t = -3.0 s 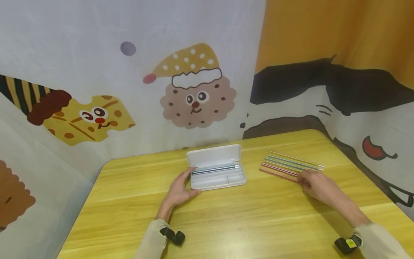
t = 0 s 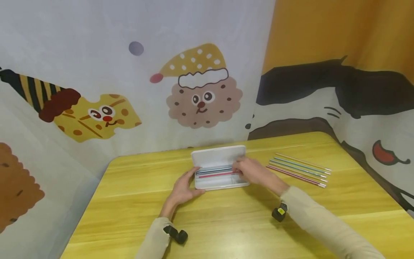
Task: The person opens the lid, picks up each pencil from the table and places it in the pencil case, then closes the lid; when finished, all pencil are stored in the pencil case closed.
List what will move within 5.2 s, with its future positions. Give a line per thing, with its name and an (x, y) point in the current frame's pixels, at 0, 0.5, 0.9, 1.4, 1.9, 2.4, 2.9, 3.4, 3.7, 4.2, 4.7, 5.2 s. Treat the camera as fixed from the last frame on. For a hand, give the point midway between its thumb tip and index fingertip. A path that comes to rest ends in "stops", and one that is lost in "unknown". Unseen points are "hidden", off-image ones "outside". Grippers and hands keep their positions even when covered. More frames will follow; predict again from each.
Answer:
dark red striped pencil: (295, 176) (295, 176) (295, 176) (295, 176) (295, 176) (294, 176) (294, 176) (294, 176) (293, 177) (289, 176) (279, 173) (266, 173)
right hand: (239, 173) (237, 174) (236, 174) (250, 170) (300, 179) (308, 182) (309, 183) (308, 184) (307, 185) (305, 183) (297, 180) (285, 178)

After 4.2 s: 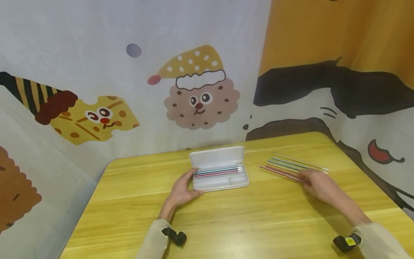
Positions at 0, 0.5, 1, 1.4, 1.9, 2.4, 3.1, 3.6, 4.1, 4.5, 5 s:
dark red striped pencil: (287, 176) (276, 173) (264, 173) (252, 172) (239, 172) (228, 173) (220, 174) stops
right hand: (302, 183) (294, 180) (283, 178) (271, 175) (260, 174) (250, 172) (241, 173) (235, 174) (233, 175) (233, 174) (258, 170)

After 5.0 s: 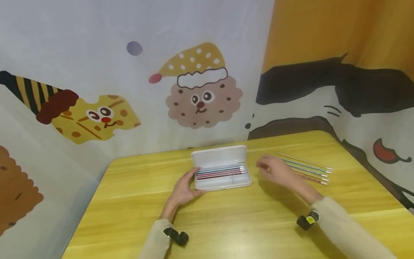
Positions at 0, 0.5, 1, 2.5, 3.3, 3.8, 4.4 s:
red patterned pencil: (298, 175) (298, 175) (296, 175) (291, 173) (265, 171) (249, 170) (229, 171)
right hand: (260, 170) (303, 178) (309, 180) (306, 181) (283, 175) (270, 173) (253, 172)

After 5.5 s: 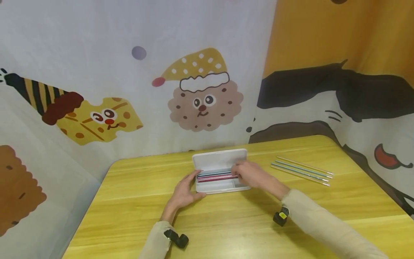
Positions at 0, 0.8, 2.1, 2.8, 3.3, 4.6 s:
yellow pencil: (299, 176) (299, 176) (299, 176) (298, 175) (298, 175) (281, 173)
right hand: (238, 177) (235, 177) (299, 176) (311, 181) (311, 181) (296, 178)

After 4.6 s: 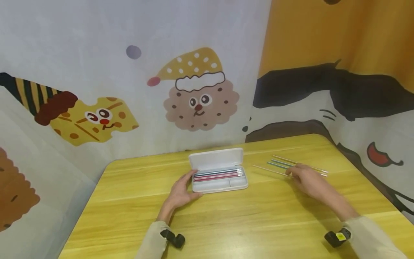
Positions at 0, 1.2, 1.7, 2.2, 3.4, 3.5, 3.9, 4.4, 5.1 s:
yellow pencil: (277, 172) (228, 171) (218, 173) stops
right hand: (291, 176) (249, 171) (241, 172) (233, 173) (238, 170) (246, 168) (290, 169) (307, 173) (306, 175)

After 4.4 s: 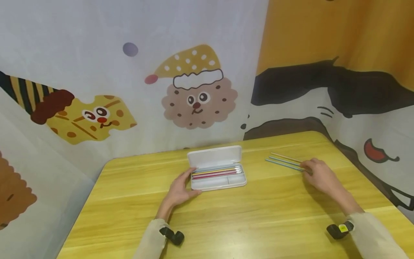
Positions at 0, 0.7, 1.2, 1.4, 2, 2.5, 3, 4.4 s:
teal striped pencil: (292, 168) (292, 167) (292, 168) (292, 168) (281, 165) (262, 165) (242, 166) (216, 172)
right hand: (305, 170) (304, 172) (303, 172) (303, 173) (294, 170) (279, 169) (261, 168) (234, 171)

